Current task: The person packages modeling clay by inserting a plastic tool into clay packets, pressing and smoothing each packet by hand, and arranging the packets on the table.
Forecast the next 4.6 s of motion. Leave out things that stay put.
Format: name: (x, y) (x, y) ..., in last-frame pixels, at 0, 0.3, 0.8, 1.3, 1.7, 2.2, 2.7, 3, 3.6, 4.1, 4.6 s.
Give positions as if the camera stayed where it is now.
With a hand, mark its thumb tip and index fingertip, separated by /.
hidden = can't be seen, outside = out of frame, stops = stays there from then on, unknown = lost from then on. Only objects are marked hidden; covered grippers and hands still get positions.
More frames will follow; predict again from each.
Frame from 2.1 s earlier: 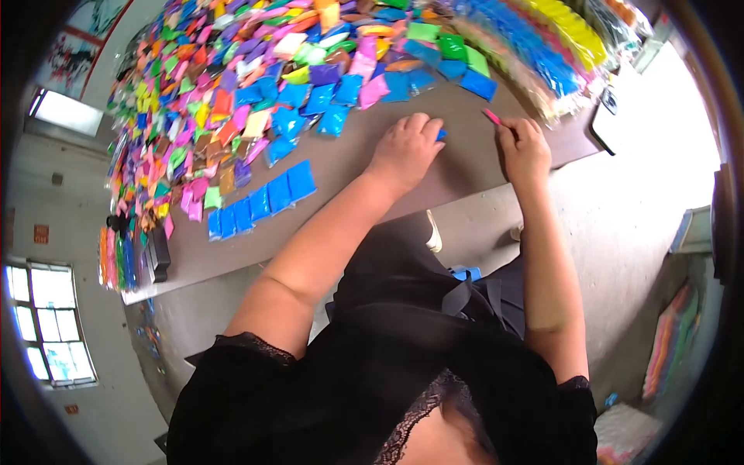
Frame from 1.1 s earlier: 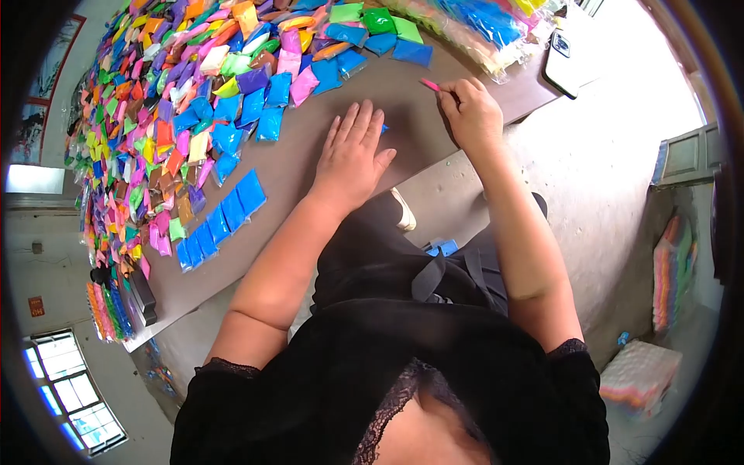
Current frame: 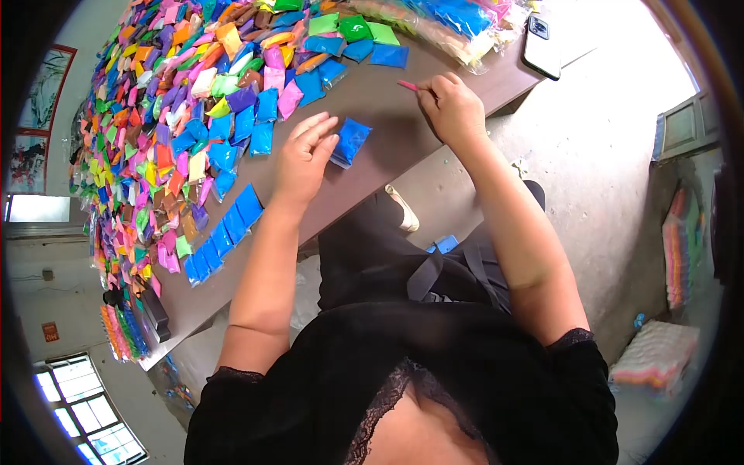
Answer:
pink plastic clay tool: (409, 85) (408, 85) (409, 86) (409, 87) (407, 86) (336, 102) (351, 96) (350, 107) stops
blue clay packet: (350, 141) (353, 145) (346, 144) (355, 142) (364, 140) (327, 104) (319, 109) (324, 114) (331, 126) (332, 134) (333, 137)
left hand: (336, 139)/(333, 119) (350, 153)/(356, 128) (360, 169)/(341, 109) (369, 174)/(354, 130) (360, 163)/(362, 123) (316, 131)/(313, 91) (327, 123)/(330, 117) (323, 124)/(328, 113) (322, 125)/(328, 117) (324, 126)/(332, 117) (320, 124)/(326, 122)
right hand: (421, 91)/(424, 89) (420, 92)/(425, 89) (421, 91)/(423, 89) (421, 92)/(423, 90) (418, 93)/(421, 84) (331, 110)/(337, 115) (341, 109)/(341, 105) (342, 126)/(342, 119) stops

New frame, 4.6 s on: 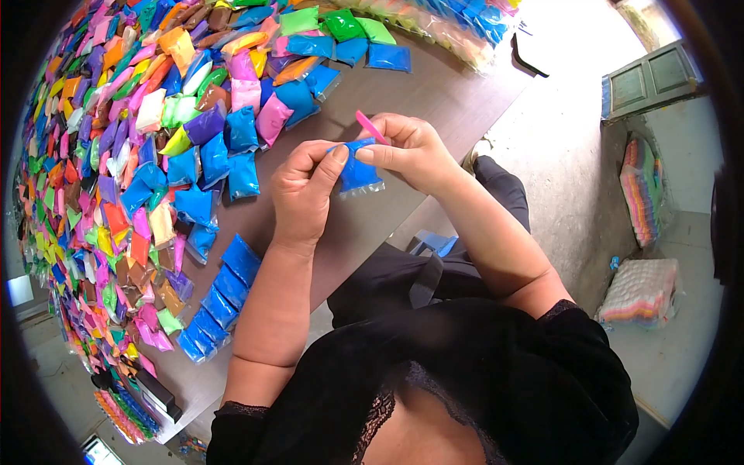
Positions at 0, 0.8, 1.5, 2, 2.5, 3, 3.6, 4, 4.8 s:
pink plastic clay tool: (371, 128) (372, 122) (376, 124) (372, 125) (374, 123) (365, 122) (371, 108) (366, 129) (370, 130)
blue clay packet: (357, 166) (344, 140) (350, 157) (349, 161) (353, 163) (333, 141) (323, 139) (334, 140) (343, 151)
left hand: (340, 152)/(343, 148) (348, 156)/(348, 141) (347, 157)/(347, 143) (346, 155)/(349, 147) (345, 161)/(351, 155) (334, 150)/(335, 139) (327, 146)/(329, 136) (335, 145)/(340, 139) (342, 154)/(343, 140)

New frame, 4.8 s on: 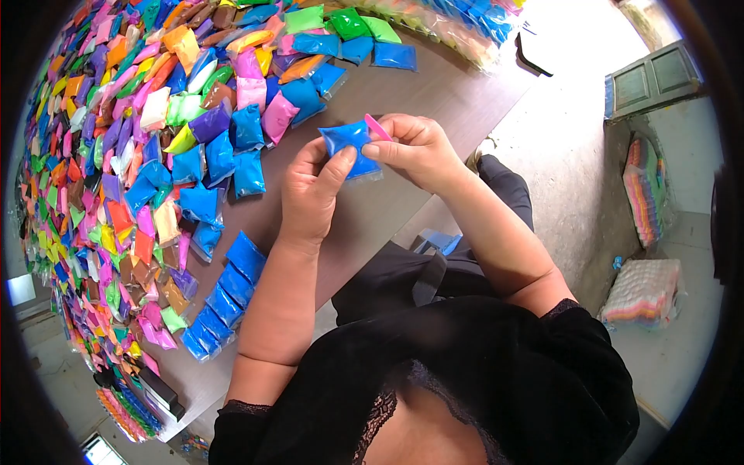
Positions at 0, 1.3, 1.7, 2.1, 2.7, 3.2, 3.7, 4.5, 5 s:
pink plastic clay tool: (377, 128) (387, 117) (418, 97) (481, 145) (472, 175) (467, 200) (445, 209) (425, 127) (407, 158)
blue clay packet: (350, 149) (360, 151) (344, 141) (400, 159) (400, 161) (408, 160) (394, 168) (404, 162) (405, 160)
left hand: (349, 152)/(350, 138) (367, 162)/(365, 140) (353, 152)/(343, 124) (411, 199)/(393, 141) (425, 199)/(420, 151) (430, 200)/(418, 150) (388, 182)/(340, 133) (404, 196)/(406, 165) (413, 200)/(414, 174)
right hand: (370, 151)/(367, 145) (375, 142)/(374, 140) (415, 113)/(400, 116) (485, 158)/(477, 151) (480, 186)/(470, 181) (474, 209)/(467, 205) (453, 219)/(448, 215) (440, 139)/(438, 133) (427, 156)/(423, 152)

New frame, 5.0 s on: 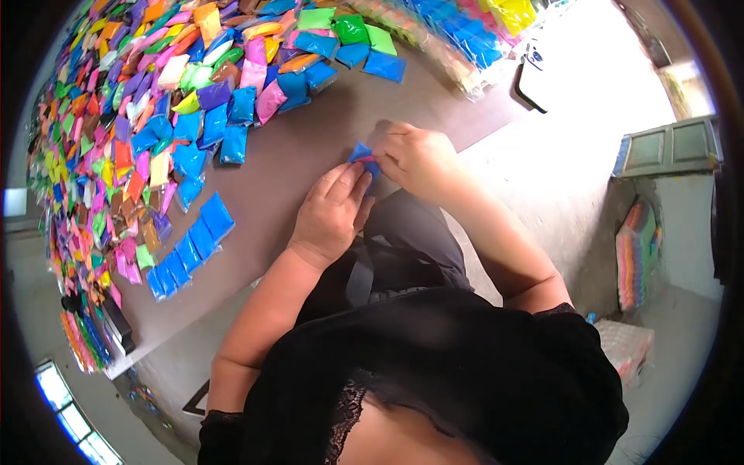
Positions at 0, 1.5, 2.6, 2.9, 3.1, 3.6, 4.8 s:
pink plastic clay tool: (366, 159) (386, 119) (354, 145) (345, 143) (341, 147) (359, 110) (349, 116)
blue clay packet: (364, 160) (338, 158) (346, 156) (342, 156) (341, 159) (343, 161) (338, 154)
left hand: (364, 198)/(367, 174) (332, 165)/(315, 142) (346, 189)/(345, 166) (352, 190)/(346, 163) (352, 190)/(347, 165) (349, 199)/(346, 179) (361, 213)/(349, 180)
right hand: (384, 161)/(382, 157) (402, 128)/(399, 121) (374, 150)/(374, 143) (362, 144)/(362, 140) (358, 142)/(359, 138) (370, 119)/(372, 112) (362, 123)/(364, 119)

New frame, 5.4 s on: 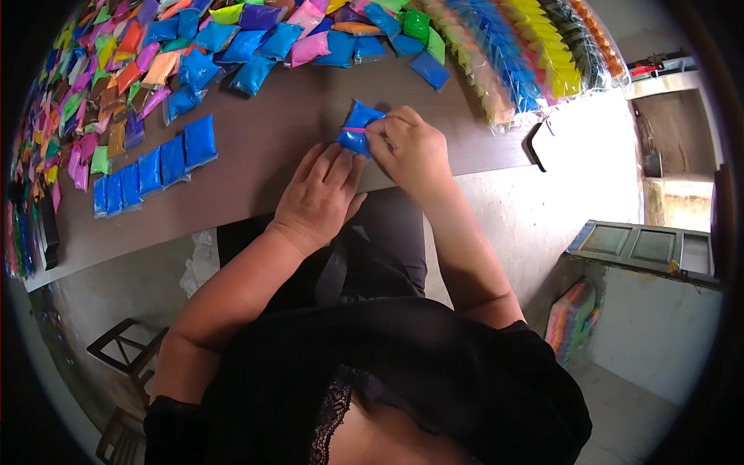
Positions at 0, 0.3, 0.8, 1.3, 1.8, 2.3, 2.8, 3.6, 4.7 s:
pink plastic clay tool: (356, 130) (357, 116) (361, 137) (408, 97) (407, 100) (404, 102) (376, 113) (402, 92) (352, 116)
left hand: (361, 195)/(359, 157) (362, 195)/(361, 156) (359, 195)/(360, 157) (366, 193)/(365, 155) (362, 128)/(353, 101) (367, 161)/(368, 114) (355, 166)/(361, 132) (326, 162)/(329, 129) (339, 187)/(349, 151)
right hand: (370, 134)/(375, 133) (371, 116)/(376, 117) (384, 137)/(387, 133) (416, 110)/(419, 108) (417, 113)/(420, 111) (415, 114)/(418, 113) (394, 124)/(396, 118) (409, 105)/(412, 102) (369, 122)/(374, 120)

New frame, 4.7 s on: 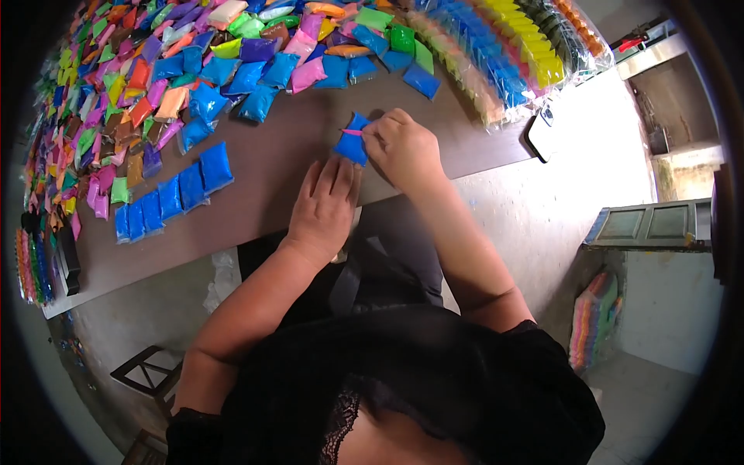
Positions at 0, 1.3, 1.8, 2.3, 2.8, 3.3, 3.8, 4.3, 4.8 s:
pink plastic clay tool: (352, 133) (446, 101) (419, 103) (397, 98) (411, 101) (401, 120) (409, 148) (419, 129) (383, 140)
blue clay packet: (355, 139) (261, 146) stops
blue clay packet: (421, 81) hidden (356, 112) (354, 109) (351, 102) (362, 117) (345, 133) (370, 150) (378, 151)
left hand: (349, 200)/(353, 165) (425, 120)/(430, 92) (366, 118)/(358, 95) (363, 105)/(355, 114) (348, 87)/(351, 103) (376, 115)/(360, 112) (358, 124)/(362, 110) (360, 164)/(368, 135) (370, 167)/(378, 154)
right hand: (369, 136)/(373, 134) (451, 112)/(452, 111) (407, 109)/(405, 102) (378, 113)/(376, 111) (386, 109)/(378, 113) (380, 135)/(380, 141) (383, 164)/(377, 172) (427, 145)/(425, 147) (399, 144)/(402, 144)

